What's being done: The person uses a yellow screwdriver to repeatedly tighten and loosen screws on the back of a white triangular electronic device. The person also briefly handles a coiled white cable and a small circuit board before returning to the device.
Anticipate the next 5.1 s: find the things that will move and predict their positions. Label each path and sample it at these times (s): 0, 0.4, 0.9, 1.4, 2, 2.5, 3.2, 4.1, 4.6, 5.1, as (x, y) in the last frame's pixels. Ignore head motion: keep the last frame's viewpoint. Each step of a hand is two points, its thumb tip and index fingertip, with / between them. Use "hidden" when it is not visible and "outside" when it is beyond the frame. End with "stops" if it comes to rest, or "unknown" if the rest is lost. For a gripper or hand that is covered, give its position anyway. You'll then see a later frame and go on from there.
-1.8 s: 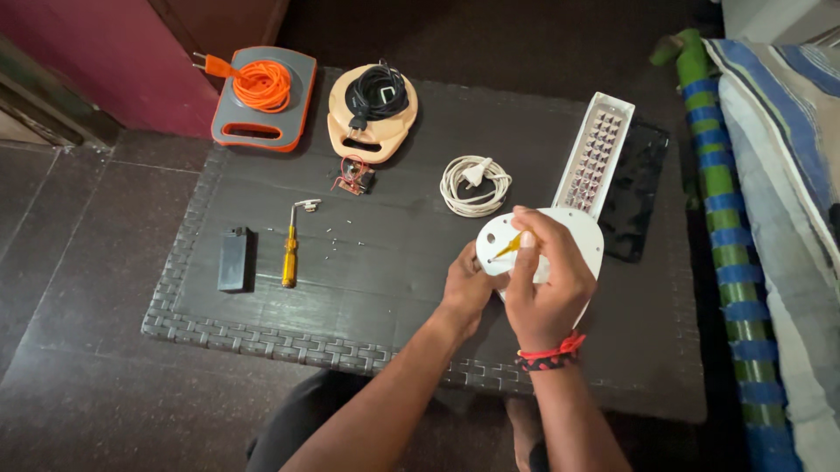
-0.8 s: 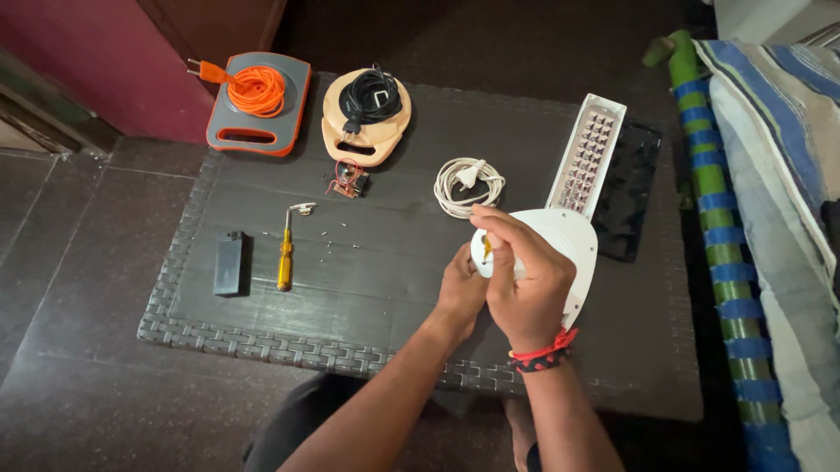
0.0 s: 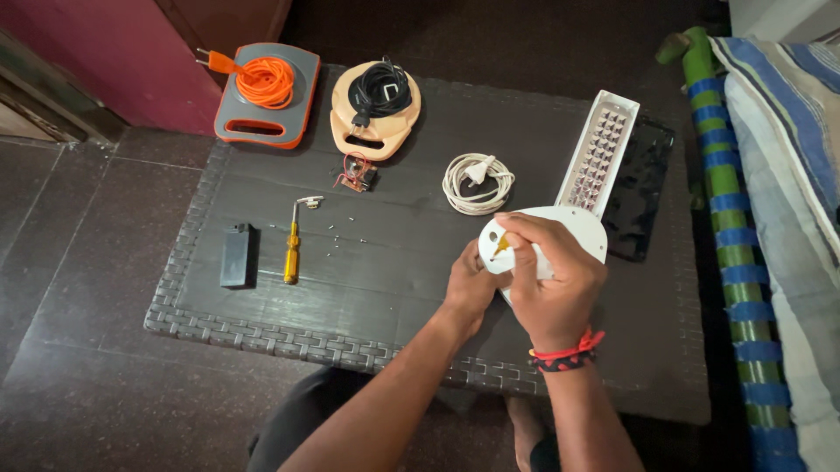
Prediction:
yellow screwdriver: (504, 244) (508, 241) (522, 238) (505, 249) (516, 241) (519, 235) (518, 235) (521, 240) (523, 239) (513, 235)
right hand: (513, 227)/(505, 217) (495, 238)/(498, 226) (530, 221)/(535, 209) (511, 232)/(511, 221) (526, 233)/(520, 220) (536, 225)/(524, 204) (533, 232)/(519, 210) (536, 227)/(534, 211) (541, 224)/(535, 205) (535, 227)/(515, 208)

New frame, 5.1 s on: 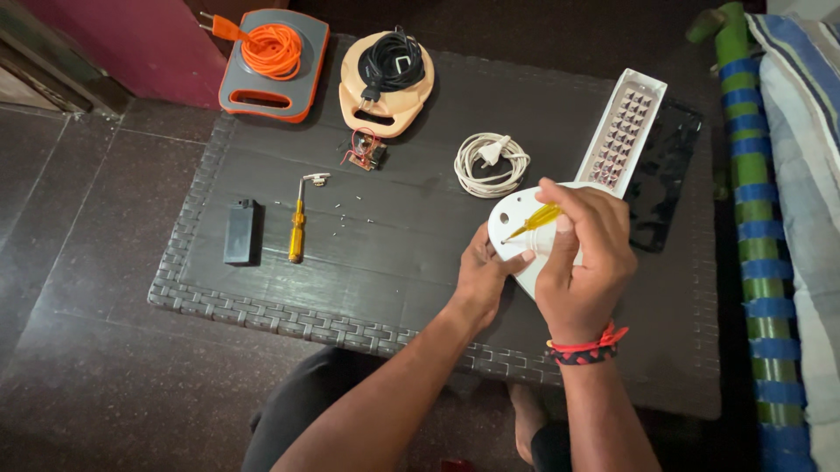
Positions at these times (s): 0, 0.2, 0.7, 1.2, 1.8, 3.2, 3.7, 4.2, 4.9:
white triangular device: (558, 239) (558, 239) (555, 241) (560, 240) (559, 242) (557, 245) (558, 244) (559, 244) (559, 259)
yellow screwdriver: (537, 219) (533, 224) (534, 224) (529, 230) (537, 224) (543, 225) (540, 224) (539, 227) (618, 225)
left hand: (531, 255)/(515, 217) (530, 255)/(515, 219) (530, 255)/(514, 219) (530, 256)/(516, 220) (530, 257)/(516, 221) (531, 259)/(516, 222) (533, 260)/(518, 225) (533, 259)/(517, 223) (545, 255)/(497, 217)
right hand: (561, 212)/(541, 190) (560, 232)/(536, 203) (557, 219)/(541, 199) (541, 218)/(535, 200) (554, 212)/(544, 185) (564, 212)/(553, 188) (565, 221)/(555, 191) (556, 224)/(545, 197) (670, 206)/(670, 183)

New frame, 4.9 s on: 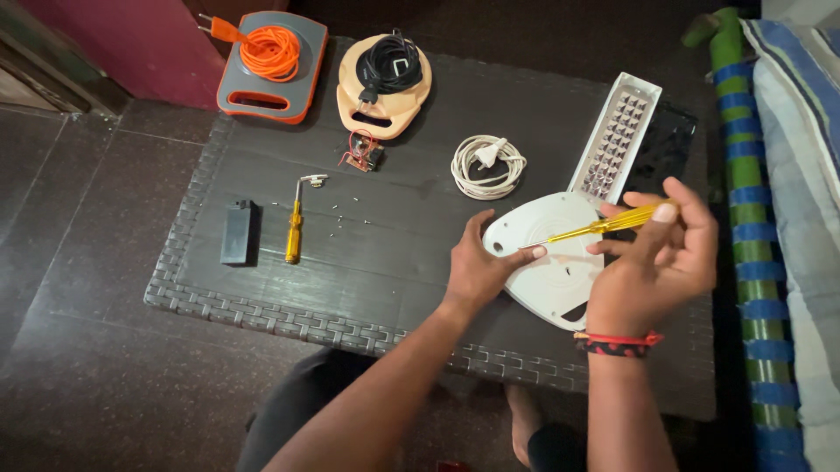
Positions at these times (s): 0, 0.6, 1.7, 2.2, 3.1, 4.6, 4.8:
yellow screwdriver: (612, 223) (589, 218) (536, 223) (520, 230) (526, 224) (524, 214) (528, 213)
left hand: (540, 253)/(493, 215) (532, 261)/(517, 236) (527, 257)/(507, 235) (527, 263)/(519, 242) (519, 251)/(515, 237) stops
right hand: (664, 204)/(664, 182) (639, 201)/(640, 180) (560, 209)/(560, 193) (543, 213)/(533, 203) (525, 210)/(541, 203) (539, 196)/(526, 184) (540, 200)/(529, 178)

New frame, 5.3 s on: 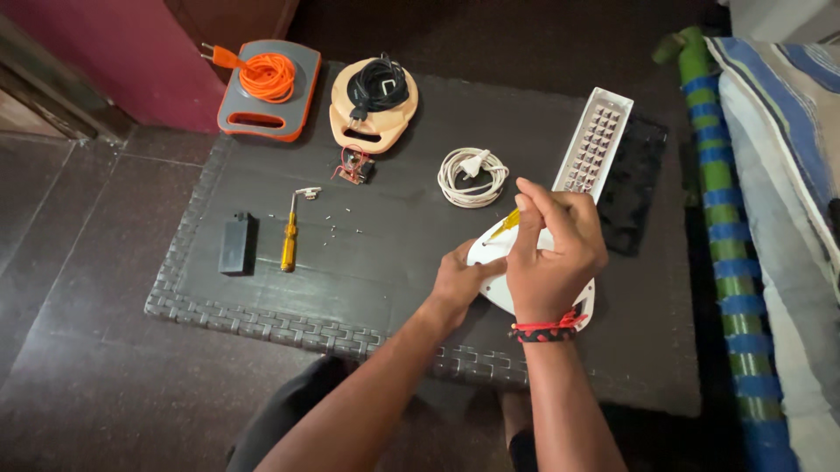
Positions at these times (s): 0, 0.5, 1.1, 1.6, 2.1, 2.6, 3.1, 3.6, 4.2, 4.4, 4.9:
white triangular device: (537, 266) (537, 274) (531, 269) (529, 281) stops
yellow screwdriver: (509, 222) (500, 246) (503, 240) (490, 244) (494, 237) (506, 228) (493, 229) (487, 225) (502, 218) stops
right hand: (523, 198)/(522, 182) (510, 231)/(500, 214) (515, 221)/(524, 209) (504, 221)/(507, 212) (503, 223)/(507, 209) (527, 213)/(513, 200) (494, 212)/(504, 195) (492, 219)/(487, 195) (518, 208)/(513, 190) (499, 217)/(504, 198) (523, 221)/(507, 197)

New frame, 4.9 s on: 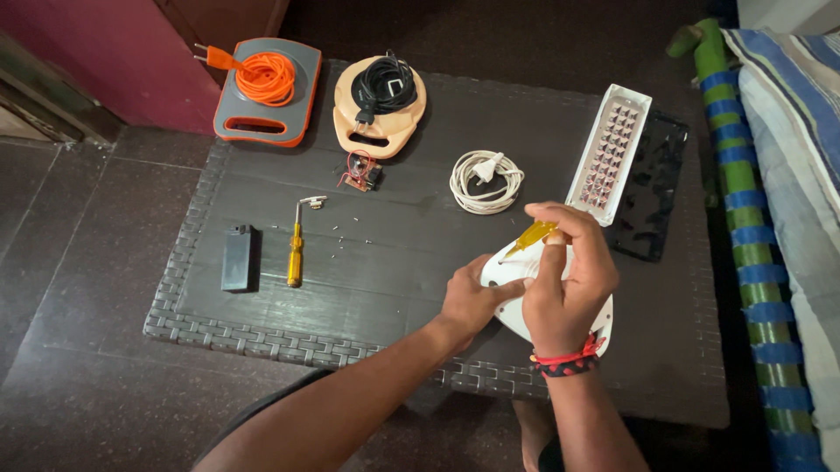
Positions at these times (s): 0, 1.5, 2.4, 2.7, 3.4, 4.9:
yellow screwdriver: (529, 236) (528, 238) (517, 237) (505, 253) (509, 239) (593, 240)
right hand: (557, 236)/(540, 210) (545, 226)/(533, 205) (531, 228)/(522, 204) (510, 222)/(513, 212) (519, 231)/(512, 211) (642, 209)/(648, 183)

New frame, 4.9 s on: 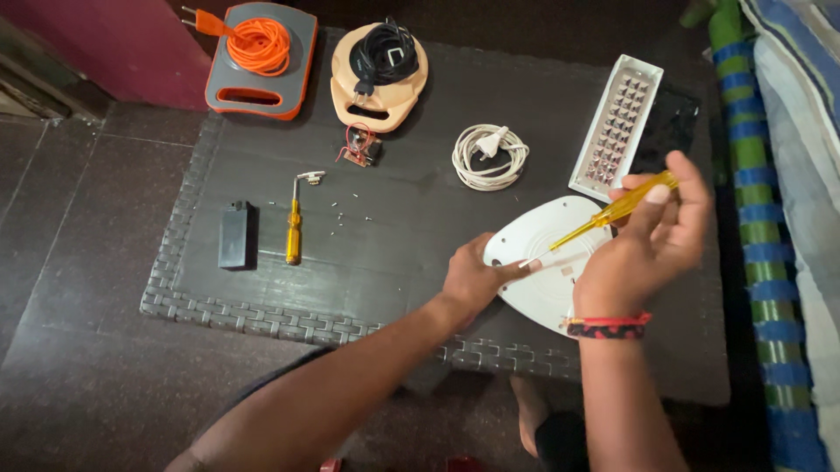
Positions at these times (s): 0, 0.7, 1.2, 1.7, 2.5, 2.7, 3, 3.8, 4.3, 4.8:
white triangular device: (559, 265) (514, 295) (530, 300) (544, 279) (519, 281) (526, 267) (522, 267) stops
yellow screwdriver: (609, 214) (575, 287) (555, 263) (606, 206) (617, 198) (605, 194) (581, 186) (530, 193) (511, 199) (507, 204)
left hand: (537, 266)/(517, 249) (496, 317)/(456, 292) (473, 261)/(467, 256) (534, 253)/(519, 238) (512, 243)/(503, 232) (512, 235)/(508, 221) (510, 237)/(507, 218) (508, 233)/(501, 216) (501, 231)/(494, 224) (498, 239)/(490, 228)
right hand: (663, 182)/(671, 153) (612, 253)/(621, 239) (606, 244)/(613, 225) (659, 184)/(675, 163) (642, 170)/(690, 155) (628, 167)/(675, 151) (600, 167)/(647, 149) (545, 180)/(568, 160) (516, 189)/(525, 176) (514, 183)/(525, 174)

